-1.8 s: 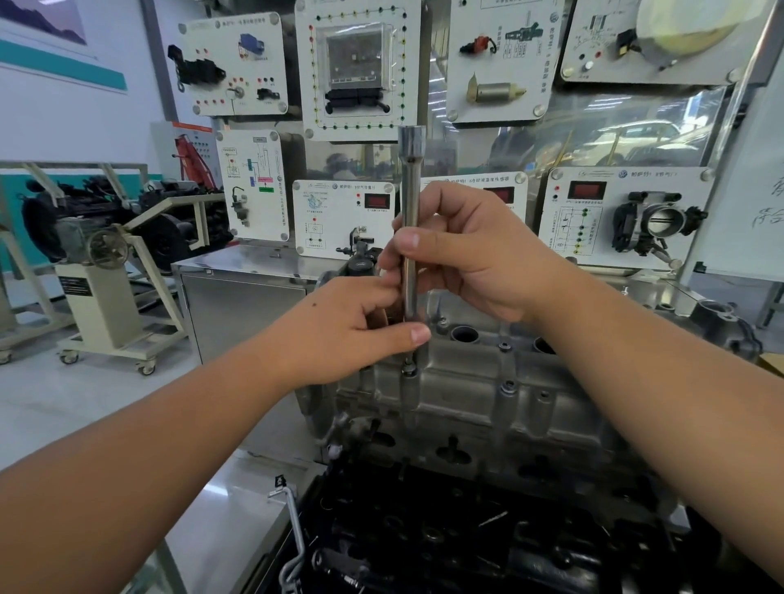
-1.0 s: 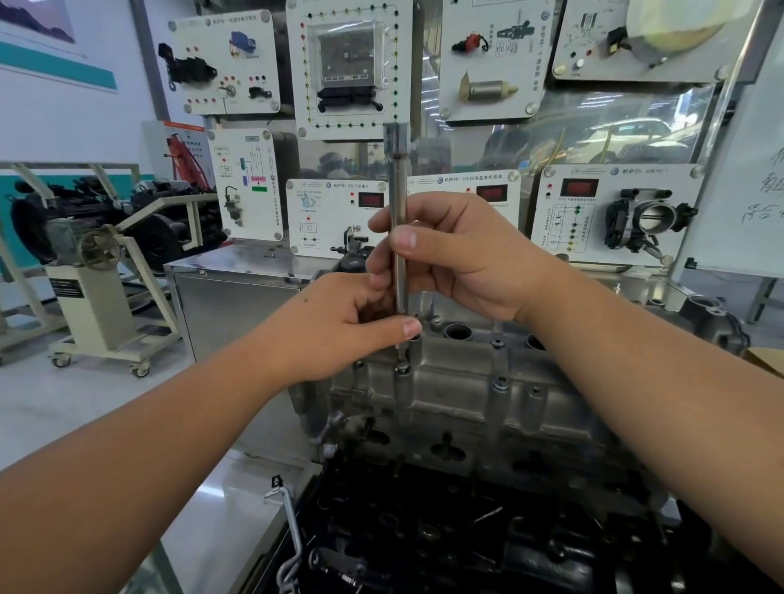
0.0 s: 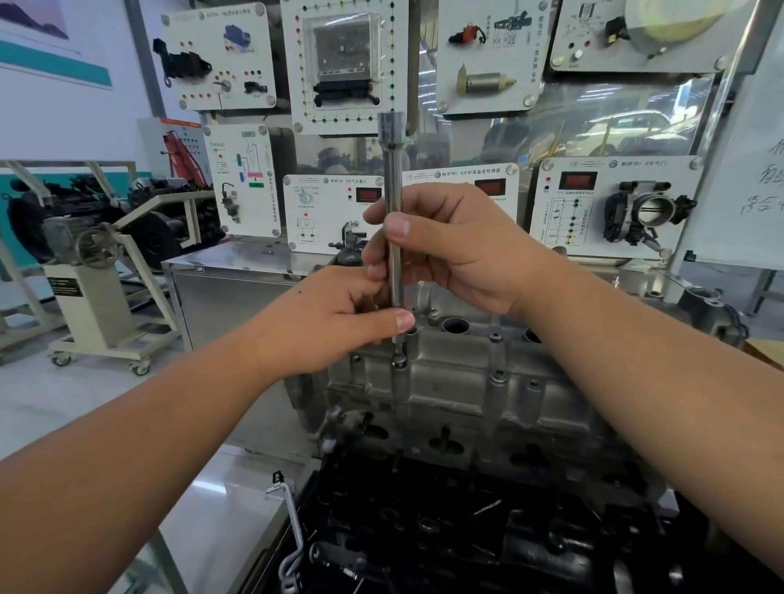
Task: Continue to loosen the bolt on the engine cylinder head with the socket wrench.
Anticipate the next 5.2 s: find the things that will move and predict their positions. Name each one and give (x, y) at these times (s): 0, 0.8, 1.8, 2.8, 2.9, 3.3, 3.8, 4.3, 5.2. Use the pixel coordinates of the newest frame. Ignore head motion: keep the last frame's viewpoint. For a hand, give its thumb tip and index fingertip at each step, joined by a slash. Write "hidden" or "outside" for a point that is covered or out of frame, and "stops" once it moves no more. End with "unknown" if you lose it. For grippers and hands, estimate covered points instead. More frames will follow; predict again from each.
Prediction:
left hand: (412, 311)/(397, 324) (419, 316)/(412, 314) (415, 320)/(377, 327) (415, 318)/(396, 319) (408, 314)/(402, 320) (418, 319)/(392, 319) (416, 316)/(390, 325) (414, 316)/(389, 323) (416, 317)/(384, 327)
right hand: (384, 226)/(372, 224) (379, 238)/(388, 234) (381, 225)/(387, 216) (382, 229)/(395, 223) (385, 226)/(390, 225) (384, 223)/(395, 221) (382, 225)/(392, 222) (382, 223)/(391, 224) (385, 215)/(391, 215)

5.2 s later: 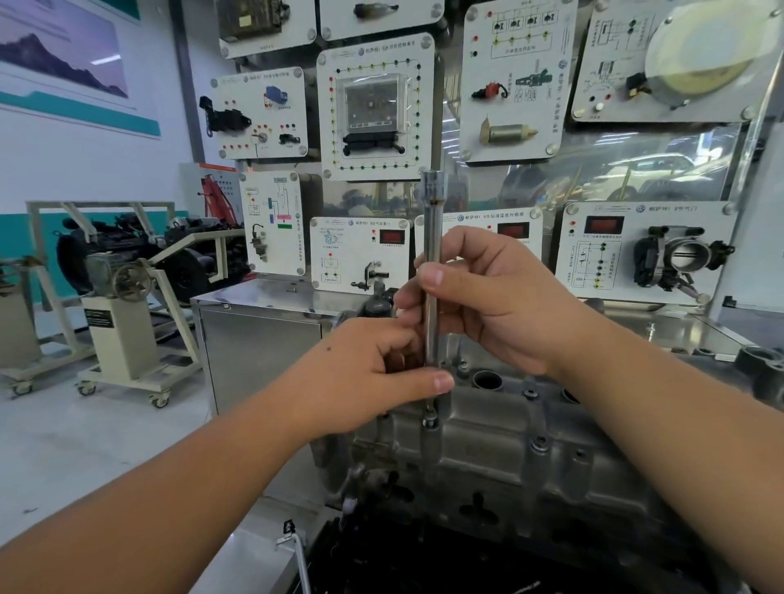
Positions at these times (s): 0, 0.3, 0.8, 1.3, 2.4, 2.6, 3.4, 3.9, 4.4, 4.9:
left hand: (451, 377)/(414, 383) (450, 372)/(423, 379) (455, 374)/(419, 378) (453, 376)/(427, 372) (455, 377)/(437, 371) (446, 371)/(423, 382) (451, 373)/(438, 368) (443, 365)/(413, 386) stops
right hand: (421, 273)/(428, 273) (425, 271)/(407, 273) (420, 275)/(410, 273) (421, 269)/(406, 274) (416, 281)/(422, 278) (422, 275)/(405, 277) (414, 275)/(429, 278) (420, 278)/(409, 293) (420, 283)/(408, 288) (428, 276)/(404, 275)

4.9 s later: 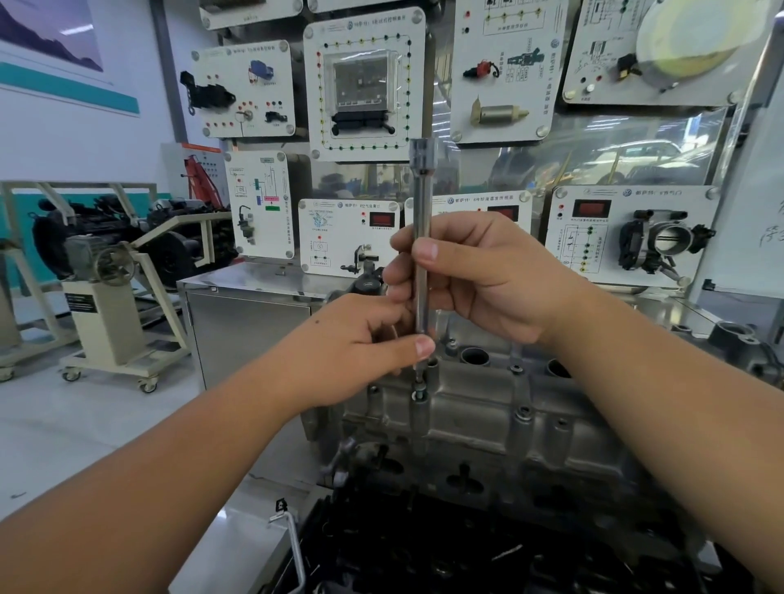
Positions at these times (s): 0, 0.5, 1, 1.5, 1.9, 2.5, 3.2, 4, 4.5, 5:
left hand: (431, 337)/(406, 358) (433, 340)/(416, 349) (428, 335)/(423, 345) (425, 337)/(416, 349) (434, 337)/(439, 338) (428, 337)/(437, 343) (432, 342)/(443, 321) (430, 340)/(440, 343) (427, 339)/(435, 342) (428, 336)/(441, 339)
right hand: (417, 249)/(393, 248) (416, 236)/(394, 240) (411, 251)/(398, 250) (410, 246)/(395, 247) (414, 241)/(414, 248) (414, 241)/(409, 247) (411, 244)/(394, 246) (421, 234)/(396, 239) (418, 233)/(396, 238) (414, 232)/(405, 239)

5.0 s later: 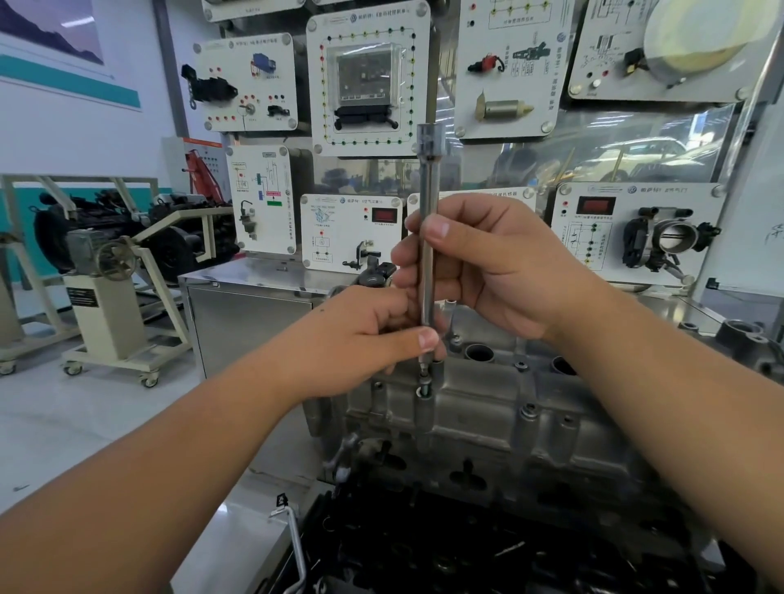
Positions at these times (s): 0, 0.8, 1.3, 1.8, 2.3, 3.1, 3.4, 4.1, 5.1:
left hand: (434, 332)/(447, 335) (442, 336)/(450, 335) (438, 337)/(448, 331) (427, 330)/(435, 332) (428, 330)/(425, 335) (429, 335)/(444, 327) (444, 336)/(450, 314) (437, 333)/(447, 335) (440, 345)/(455, 313)
right hand: (421, 226)/(411, 234) (414, 235)/(406, 226) (422, 233)/(409, 220) (426, 224)/(399, 221) (420, 224)/(396, 222) (430, 221)/(399, 229) (424, 230)/(406, 223) (423, 222)/(402, 197) (414, 235)/(403, 214)

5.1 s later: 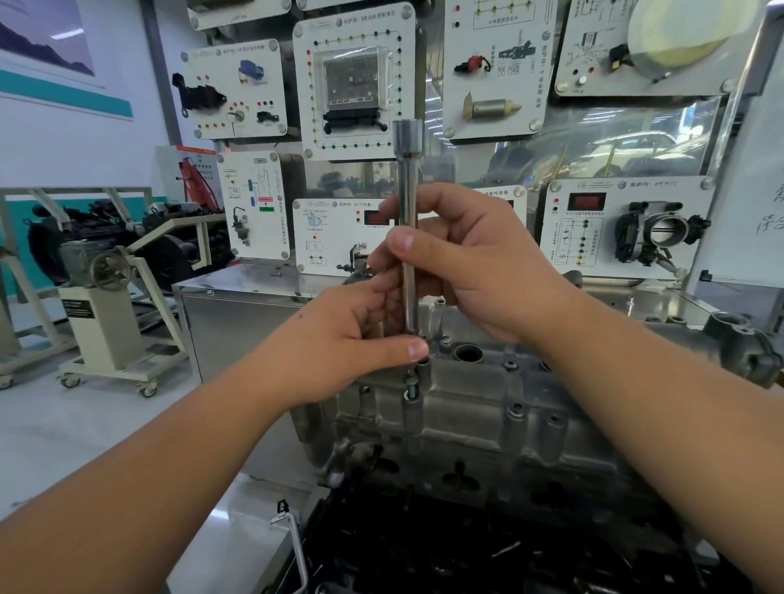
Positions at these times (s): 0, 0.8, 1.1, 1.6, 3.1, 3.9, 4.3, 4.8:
left hand: (425, 347)/(439, 314) (427, 344)/(415, 345) (417, 333)/(430, 332) (412, 333)/(426, 327) (425, 338)/(421, 340) (417, 338)/(430, 329) (424, 339)/(432, 332) (419, 332)/(428, 333)

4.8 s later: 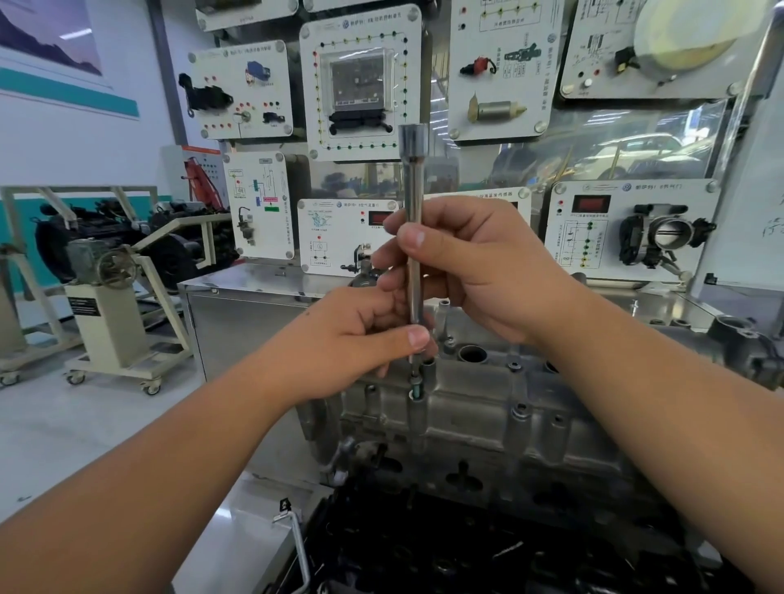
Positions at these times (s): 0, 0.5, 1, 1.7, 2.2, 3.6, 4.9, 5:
left hand: (424, 333)/(433, 334) (427, 329)/(430, 330) (422, 333)/(432, 330) (435, 344)/(424, 344) (432, 347)/(443, 336) (427, 339)/(436, 322) (433, 340)/(425, 335) (435, 343)/(430, 336)
right hand: (403, 237)/(390, 233) (403, 231)/(389, 233) (408, 226)/(387, 231) (400, 239)/(394, 213) (396, 243)/(394, 221) (402, 230)/(396, 211) (403, 224)/(397, 213) (406, 226)/(406, 218)

